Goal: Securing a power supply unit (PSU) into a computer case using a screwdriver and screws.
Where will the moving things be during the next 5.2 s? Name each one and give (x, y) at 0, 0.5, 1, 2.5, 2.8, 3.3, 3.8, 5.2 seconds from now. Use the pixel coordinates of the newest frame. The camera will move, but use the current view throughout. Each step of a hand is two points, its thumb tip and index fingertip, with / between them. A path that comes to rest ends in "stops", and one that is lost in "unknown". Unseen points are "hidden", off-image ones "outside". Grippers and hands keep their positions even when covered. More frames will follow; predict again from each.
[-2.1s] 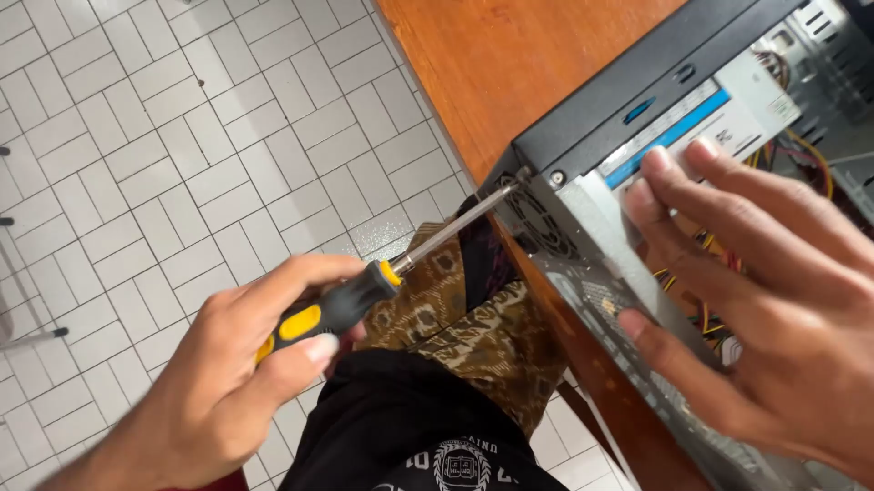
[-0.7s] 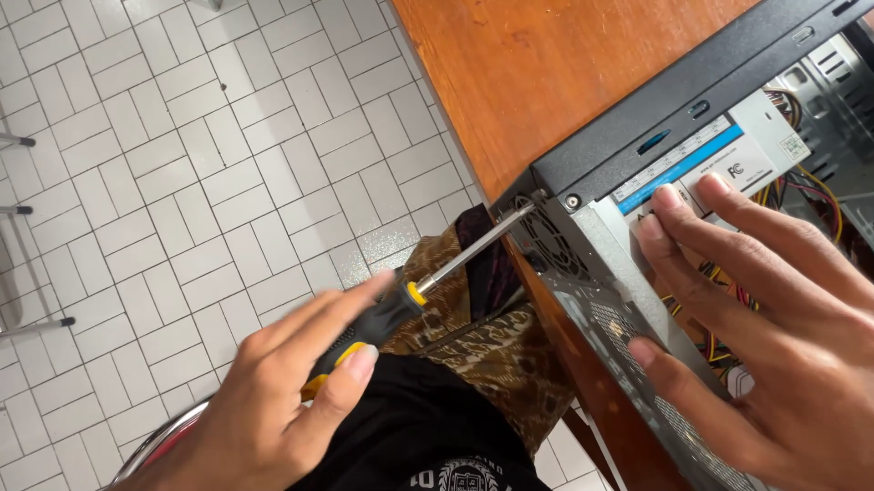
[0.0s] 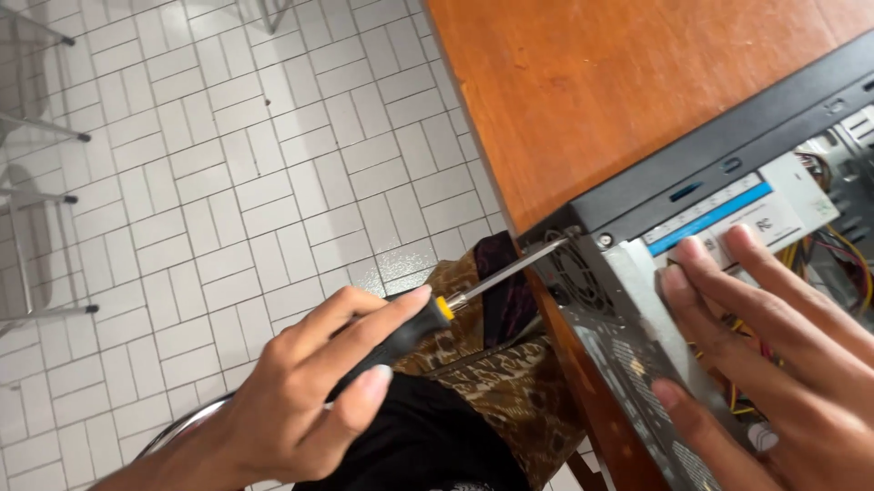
left hand: (376, 369)/(418, 291) (381, 342)/(405, 282) (447, 342)/(419, 282) (421, 318)/(416, 282) (399, 335)/(419, 289) (402, 339)/(418, 269) (426, 346)/(421, 290) (426, 331)/(425, 296)
right hand: (661, 389)/(669, 276) (671, 391)/(685, 275) (675, 385)/(678, 279) (680, 388)/(678, 292) (675, 386)/(677, 296) (678, 384)/(670, 295) (678, 385)/(672, 297) (674, 390)/(671, 297)

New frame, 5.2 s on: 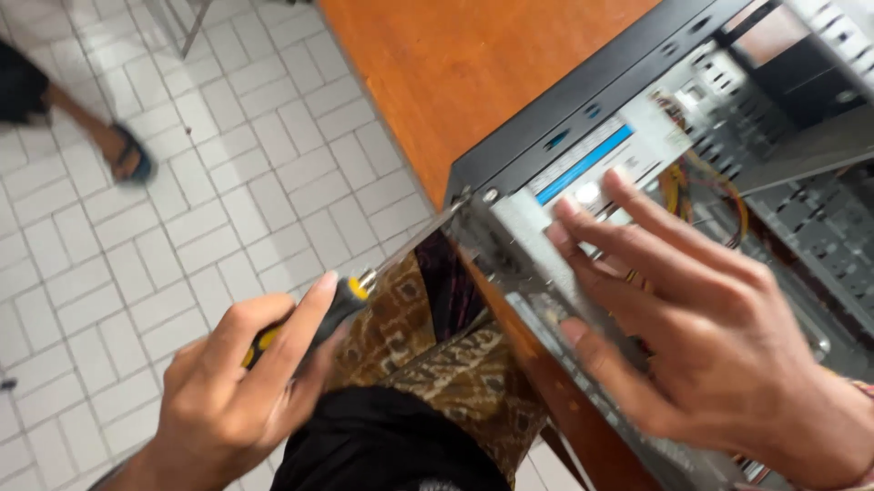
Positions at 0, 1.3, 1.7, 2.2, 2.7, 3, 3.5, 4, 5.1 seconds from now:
left hand: (334, 317)/(325, 280) (331, 301)/(331, 275) (326, 317)/(319, 274) (344, 306)/(316, 268) (342, 308)/(321, 281) (339, 296)/(320, 287) (334, 310)/(316, 280) (364, 309)/(324, 289) (357, 310)/(329, 295)
right hand: (568, 327)/(552, 242) (579, 329)/(555, 249) (584, 331)/(553, 254) (587, 331)/(556, 250) (588, 340)/(557, 249) (586, 334)/(556, 242) (590, 336)/(552, 247) (596, 338)/(552, 251) (623, 341)/(570, 246)

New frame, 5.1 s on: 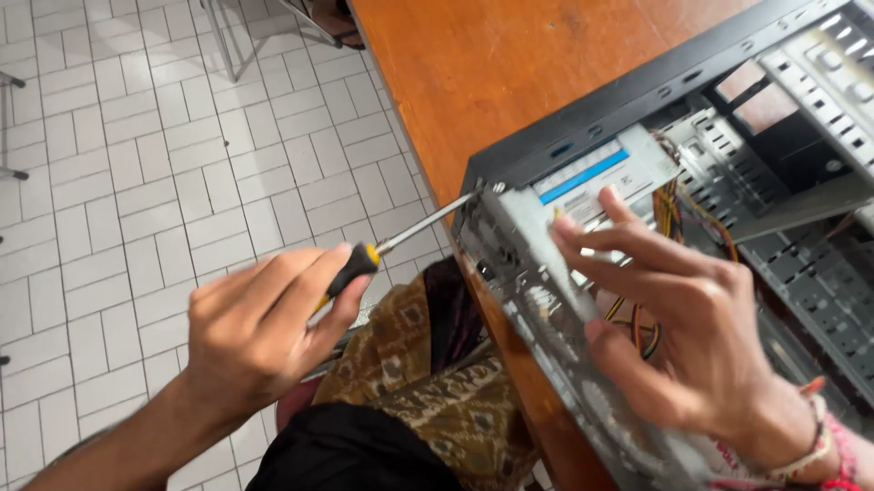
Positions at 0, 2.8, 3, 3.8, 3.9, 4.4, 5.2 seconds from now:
black and yellow screwdriver: (370, 255) (439, 349) (442, 360) (453, 389) (452, 382) (375, 335) (371, 318)
small silver screw: (477, 192) hidden hidden hidden hidden (462, 182) (462, 182)
small silver screw: hidden hidden hidden hidden hidden (480, 382) (475, 327)
left hand: (363, 273)/(341, 256) (443, 364)/(451, 365) (448, 376)/(450, 363) (455, 411)/(467, 387) (448, 400)/(466, 377) (369, 342)/(385, 316) (368, 339)/(382, 303)

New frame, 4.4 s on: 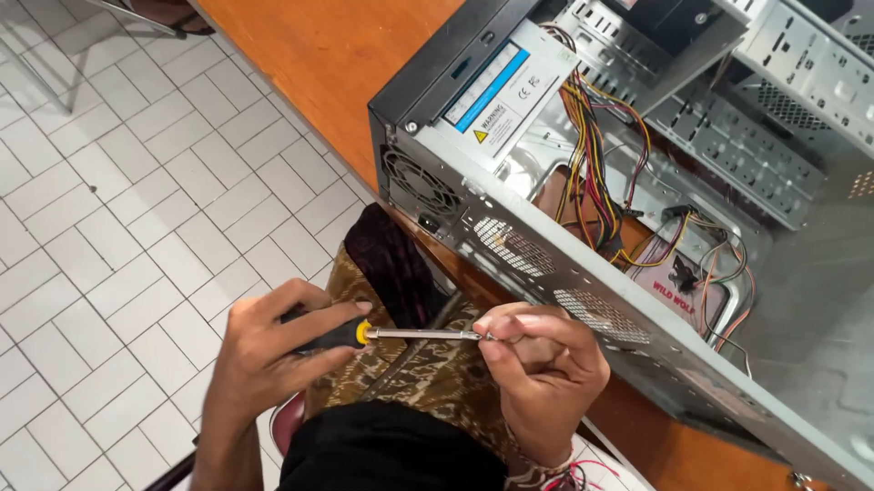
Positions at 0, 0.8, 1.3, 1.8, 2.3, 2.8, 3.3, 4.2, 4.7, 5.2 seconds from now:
black and yellow screwdriver: (362, 333) (350, 317) (380, 335) (388, 323) (388, 317) (380, 310) (377, 307) (382, 309) (384, 309) (391, 321)
small silver screw: (486, 336) (463, 285) (455, 235) (467, 210) (466, 206) (452, 197) (453, 194) (460, 195) (464, 198) (471, 213)
left hand: (359, 342)/(365, 310) (356, 339)/(356, 298) (391, 355)/(385, 385) (401, 338)/(383, 377) (396, 331)/(386, 369) (354, 304)/(411, 355) (320, 318)/(419, 326) (343, 373)/(362, 375) (355, 362)/(368, 362) (357, 358)/(391, 358)
right hand: (486, 338)/(524, 324) (455, 289)/(473, 284) (468, 239)/(457, 237) (477, 224)/(464, 217) (475, 224)/(462, 209) (438, 242)/(432, 255) (430, 237)/(427, 259) (446, 249)/(433, 249) (552, 453)/(523, 385) (544, 170)/(546, 42)

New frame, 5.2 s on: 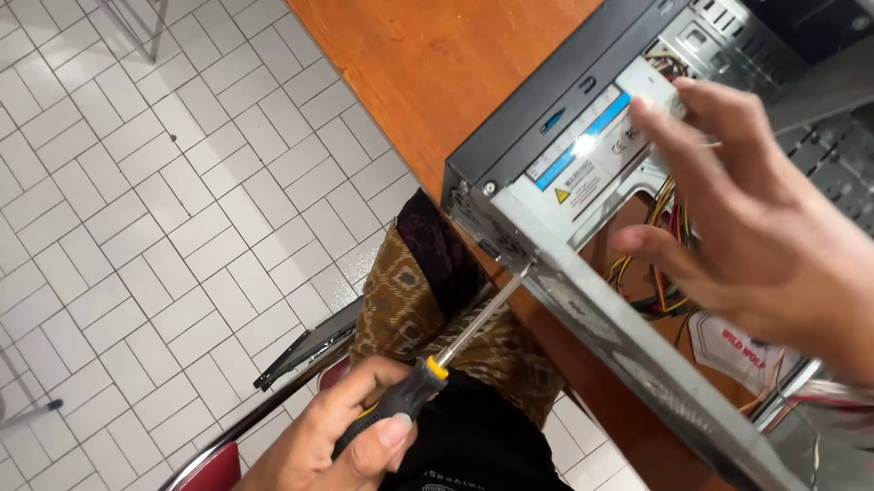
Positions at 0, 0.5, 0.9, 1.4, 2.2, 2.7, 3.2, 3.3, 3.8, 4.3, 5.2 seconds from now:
black and yellow screwdriver: (434, 368) (428, 357) (427, 360) (420, 347) (424, 343) (421, 342) (423, 346) (422, 349) (422, 352) (427, 352) (424, 346)
small silver screw: (529, 267) (524, 254) (525, 259) (524, 255) (525, 252) (526, 251) (526, 253) (525, 257) (524, 258) (525, 257) (520, 247)
left hand: (399, 411)/(431, 399) (414, 377)/(398, 350) (394, 390)/(414, 364) (416, 362)/(395, 329) (395, 377)/(394, 331) (419, 348)/(398, 341) (399, 394)/(415, 376) (415, 391)/(411, 373) (396, 392)/(392, 346) (421, 371)/(398, 367) (405, 398)/(359, 370)
right hand: (618, 245)/(647, 98) (609, 231)/(623, 105) (622, 237)/(625, 108) (619, 239)/(628, 104) (618, 241)/(633, 106) (620, 248)/(634, 110) (641, 227)/(634, 112) (639, 230)/(637, 112) (651, 216)/(640, 114) (648, 223)/(639, 116) (637, 214)/(632, 108)

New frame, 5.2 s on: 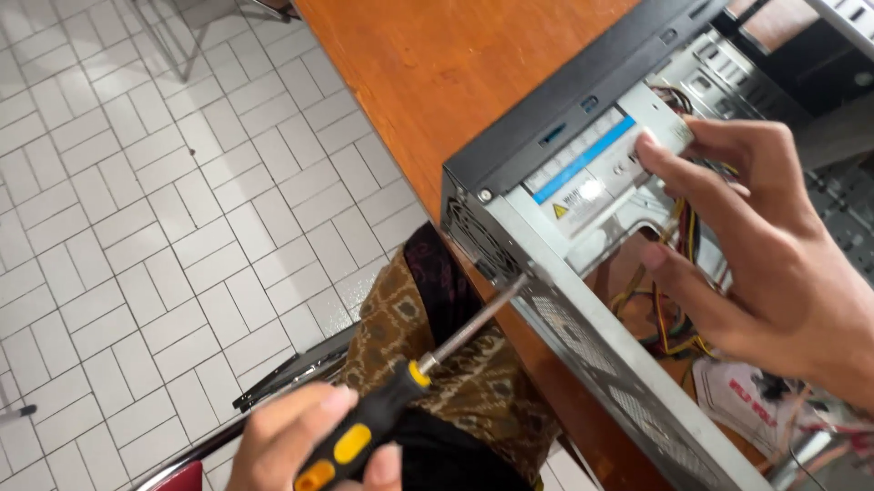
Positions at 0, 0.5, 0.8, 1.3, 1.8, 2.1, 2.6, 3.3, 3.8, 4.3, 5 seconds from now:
black and yellow screwdriver: (417, 374) (413, 372) (415, 363) (406, 348) (412, 359) (402, 365) (403, 361) (403, 353) (402, 357) (400, 371) (402, 353)
left hand: (391, 431)/(345, 394) (371, 422)/(340, 448) (388, 422)/(355, 411) (349, 359)/(372, 358) (414, 394)/(359, 380) (350, 398)/(348, 366) (372, 383)/(354, 363) (390, 380)/(361, 330) (369, 383)/(380, 337) (389, 446)/(349, 323) (381, 390)/(390, 352)
right hand: (651, 250)/(648, 142) (640, 250)/(639, 143) (637, 264)/(644, 141) (639, 271)/(646, 147) (637, 266)/(652, 144) (636, 277)/(644, 146) (635, 271)/(647, 148) stops

